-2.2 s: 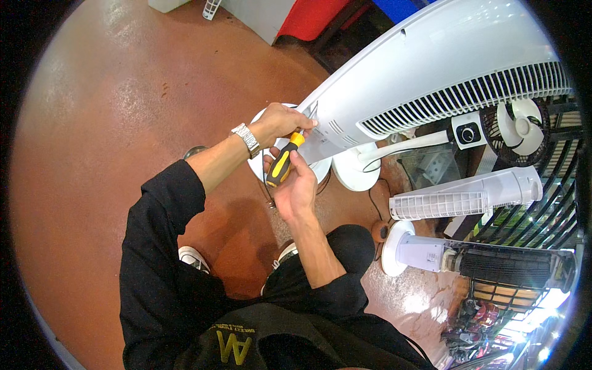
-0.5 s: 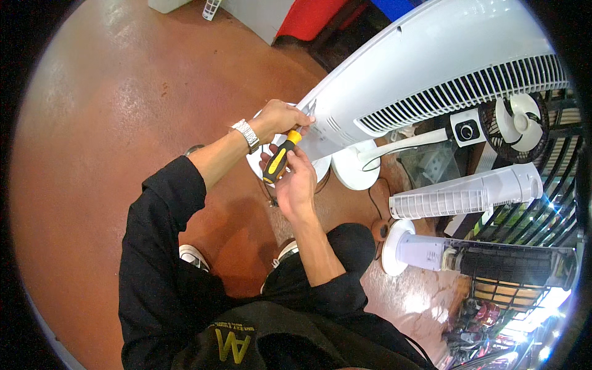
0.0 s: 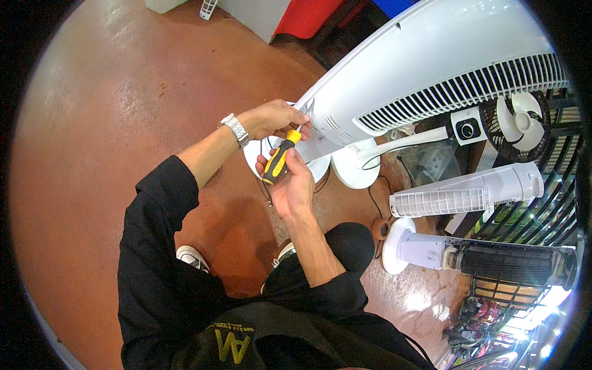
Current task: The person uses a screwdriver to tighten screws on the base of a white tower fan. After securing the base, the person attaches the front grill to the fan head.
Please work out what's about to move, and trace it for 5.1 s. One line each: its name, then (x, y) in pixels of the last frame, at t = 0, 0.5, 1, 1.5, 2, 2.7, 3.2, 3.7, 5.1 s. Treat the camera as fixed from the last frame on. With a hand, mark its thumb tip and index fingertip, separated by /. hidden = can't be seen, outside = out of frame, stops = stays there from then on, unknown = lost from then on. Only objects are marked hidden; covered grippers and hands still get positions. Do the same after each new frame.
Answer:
yellow and black screwdriver: (290, 142) (289, 141) (289, 141) (289, 143) (290, 140) (289, 141) (293, 142) (247, 187) (274, 209)
left hand: (310, 116)/(308, 127) (310, 120)/(304, 129) (311, 122)/(302, 130) (314, 123)/(302, 127) (309, 121)/(305, 126) (310, 123)/(302, 128) (313, 124)/(300, 127) (184, 146)/(177, 145) (286, 119)/(286, 116)
right hand: (293, 149)/(281, 146) (286, 148)/(281, 149) (280, 147)/(279, 147) (283, 147)/(284, 145) (290, 147)/(286, 139) (287, 147)/(284, 141) (296, 154)/(286, 138) (250, 208)/(247, 189) (272, 220)/(268, 216)

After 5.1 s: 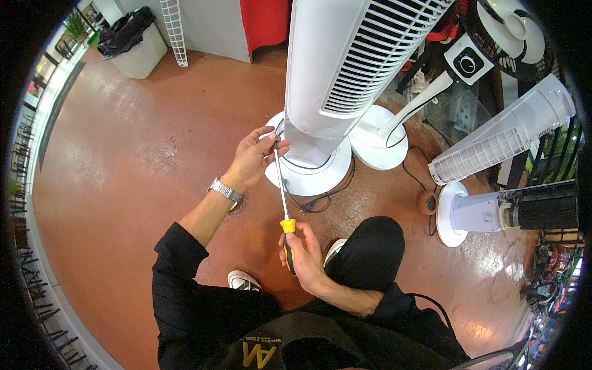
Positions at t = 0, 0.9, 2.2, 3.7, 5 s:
yellow and black screwdriver: (288, 223) (296, 220) (294, 204) stops
left hand: (271, 134)/(274, 130) (297, 137)/(299, 137) (300, 142)/(310, 145) (309, 145)/(315, 149) (307, 143)/(310, 149)
right hand: (287, 234)/(285, 230) (293, 230)/(294, 227) (300, 210)/(285, 207) (296, 222)/(292, 210) (297, 221)/(288, 213)

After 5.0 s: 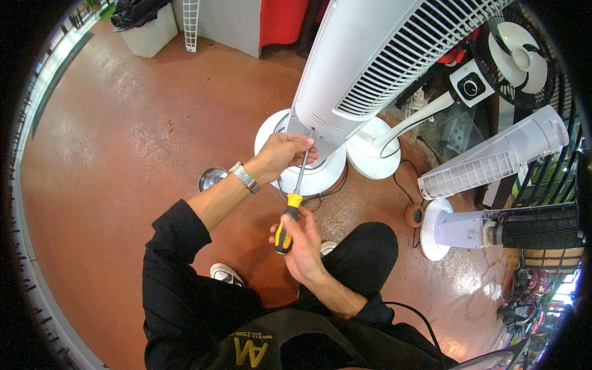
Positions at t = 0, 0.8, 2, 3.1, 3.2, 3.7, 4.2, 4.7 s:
right hand: (294, 215)/(285, 206) (300, 210)/(285, 206) (306, 210)/(291, 204) (296, 215)/(296, 206) (296, 215)/(296, 207) (309, 207)/(294, 201) (301, 209)/(285, 200) (289, 210)/(286, 200)

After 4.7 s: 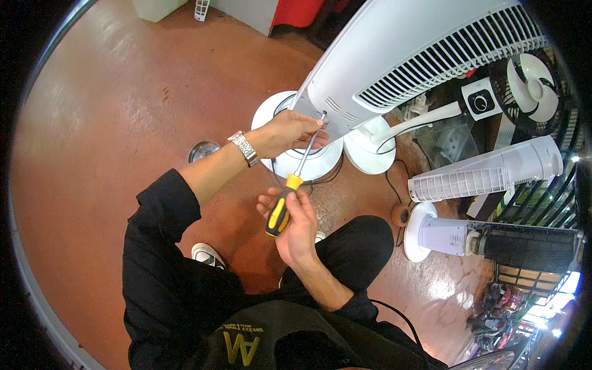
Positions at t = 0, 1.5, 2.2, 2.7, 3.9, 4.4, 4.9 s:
yellow and black screwdriver: (294, 181) (308, 187) (306, 184) (306, 180) (301, 175) (293, 178) (294, 179)
left hand: (323, 127)/(323, 131) (332, 136)/(334, 144) (330, 136)/(333, 141) (331, 130)/(332, 140) (327, 127)/(329, 141) (325, 134)/(323, 139) (325, 133)/(325, 140)
right hand: (290, 193)/(286, 182) (302, 201)/(299, 186) (312, 193)/(294, 183) (311, 188)/(290, 177) (302, 178)/(287, 170) (277, 193)/(283, 185) (281, 195)/(284, 184)

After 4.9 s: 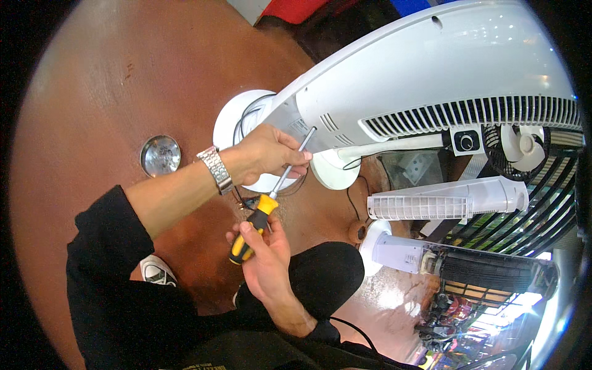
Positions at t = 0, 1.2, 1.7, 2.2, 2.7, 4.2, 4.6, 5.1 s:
yellow and black screwdriver: (267, 203) (270, 207) (274, 203) (276, 205) (277, 204) (283, 204) (285, 204) (270, 198)
right hand: (252, 222)/(254, 206) (267, 224)/(258, 211) (275, 222)/(263, 209) (262, 224)/(257, 209) (272, 227)/(263, 212) (292, 211)/(271, 199) (292, 207)/(277, 211) (283, 202)/(259, 202)

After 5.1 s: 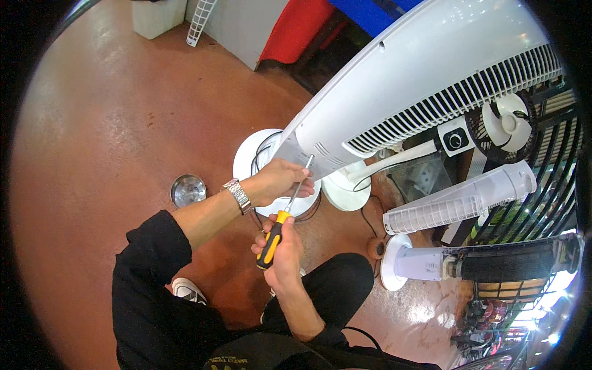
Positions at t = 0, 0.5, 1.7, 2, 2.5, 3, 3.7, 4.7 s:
yellow and black screwdriver: (283, 216) (286, 218) (285, 215) (281, 212) (280, 212) (283, 213) (273, 210) (276, 211)
left hand: (308, 169)/(311, 178) (307, 171)/(310, 178) (310, 167)/(313, 174) (308, 165)/(310, 171) (308, 164)/(310, 171) (310, 164)/(312, 173) (304, 161)/(305, 168) (302, 163)/(304, 168)
right hand: (294, 217)/(274, 219) (281, 214)/(273, 220) (298, 214)/(278, 215) (291, 214)/(268, 215) (290, 213)/(270, 216) (291, 213)/(273, 219) (280, 214)/(263, 212) (277, 211)/(264, 211)

